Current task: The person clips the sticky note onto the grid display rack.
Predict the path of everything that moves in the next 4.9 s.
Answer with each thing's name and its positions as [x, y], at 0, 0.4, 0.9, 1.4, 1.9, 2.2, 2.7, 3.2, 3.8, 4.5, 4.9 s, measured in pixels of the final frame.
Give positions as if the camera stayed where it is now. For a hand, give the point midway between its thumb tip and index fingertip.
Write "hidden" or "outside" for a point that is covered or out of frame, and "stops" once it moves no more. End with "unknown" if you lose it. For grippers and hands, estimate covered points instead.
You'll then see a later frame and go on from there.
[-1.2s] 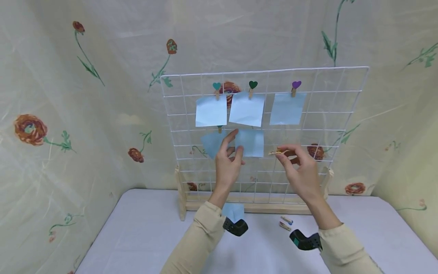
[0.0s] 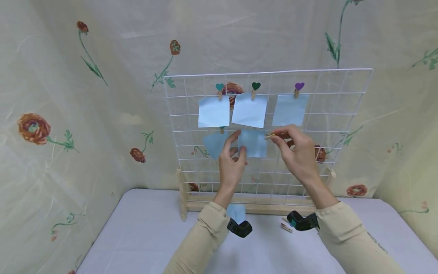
wooden clothespin with yellow heart: [271, 136] [268, 134] [266, 132] [263, 130] [260, 130] [259, 130] stops
right hand: [277, 136] [274, 133] [271, 131] [269, 129] stops

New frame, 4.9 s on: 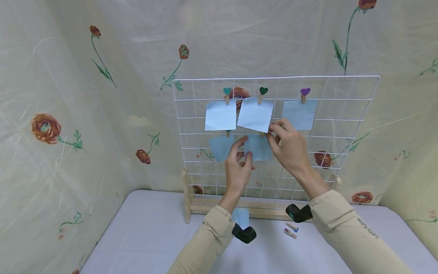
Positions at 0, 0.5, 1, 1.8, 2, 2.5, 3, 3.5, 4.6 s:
left hand: [255, 144] [256, 146] [257, 152] [254, 158] [254, 159] [254, 164] [250, 168] [247, 176] [240, 195]
right hand: [272, 133] [276, 135] [280, 145] [283, 157] [284, 161] [285, 168] [282, 174] [281, 184] [285, 205]

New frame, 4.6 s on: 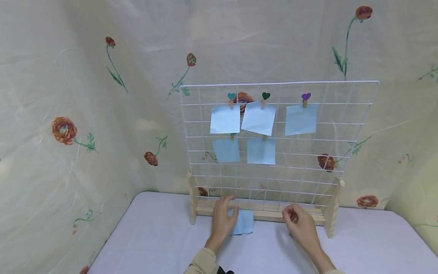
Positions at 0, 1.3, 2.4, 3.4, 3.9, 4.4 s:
light blue sticky note: [242, 221] [240, 221] [234, 218] [235, 211] [237, 210] [233, 202]
left hand: [244, 197] [245, 213] [245, 213] [234, 211] [234, 208] [233, 206]
right hand: [288, 207] [301, 220] [306, 221] stops

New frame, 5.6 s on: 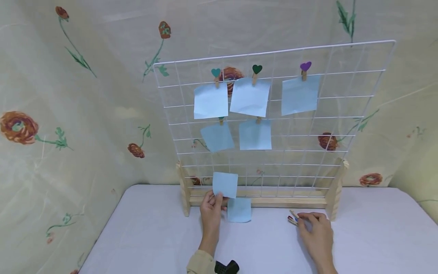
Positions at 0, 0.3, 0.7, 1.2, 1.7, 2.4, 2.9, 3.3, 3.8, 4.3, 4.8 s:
light blue sticky note: [225, 185] [224, 182] [222, 178] stops
wooden clothespin with blue heart: [294, 215] [294, 215] [294, 215] [296, 213] [304, 214] [305, 218] [304, 213] [301, 212] [287, 209] [275, 201] [268, 198]
left hand: [229, 188] [228, 186] [226, 181] [224, 178] stops
right hand: [302, 211] [302, 211] [301, 211] [306, 209] [308, 206] [308, 207] [307, 206] [305, 204] [292, 202] [279, 195] [274, 191]

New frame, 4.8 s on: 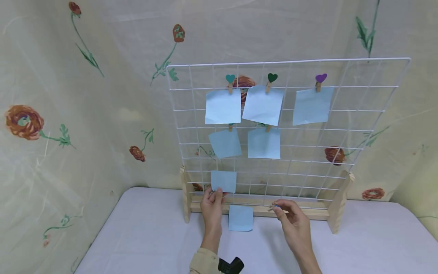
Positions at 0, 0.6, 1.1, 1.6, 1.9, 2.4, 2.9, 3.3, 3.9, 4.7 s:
wooden clothespin with blue heart: [273, 207] [266, 201] [260, 196] [254, 192] [251, 190] [248, 188] [245, 183] [242, 180] [238, 178] [234, 176]
right hand: [279, 200] [271, 195] [267, 190] [260, 187] [258, 186] [254, 183] [250, 180] [247, 177] [244, 175] [240, 171]

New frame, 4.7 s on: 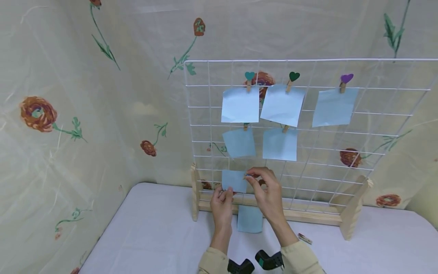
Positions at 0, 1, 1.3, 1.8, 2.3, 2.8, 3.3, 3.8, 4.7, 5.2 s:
wooden clothespin with blue heart: [246, 177] [243, 174] [242, 173] [242, 172] stops
right hand: [253, 172] [248, 170] [248, 169] [247, 170] [246, 169] [244, 169] [244, 170] [244, 170] [243, 169] [248, 171]

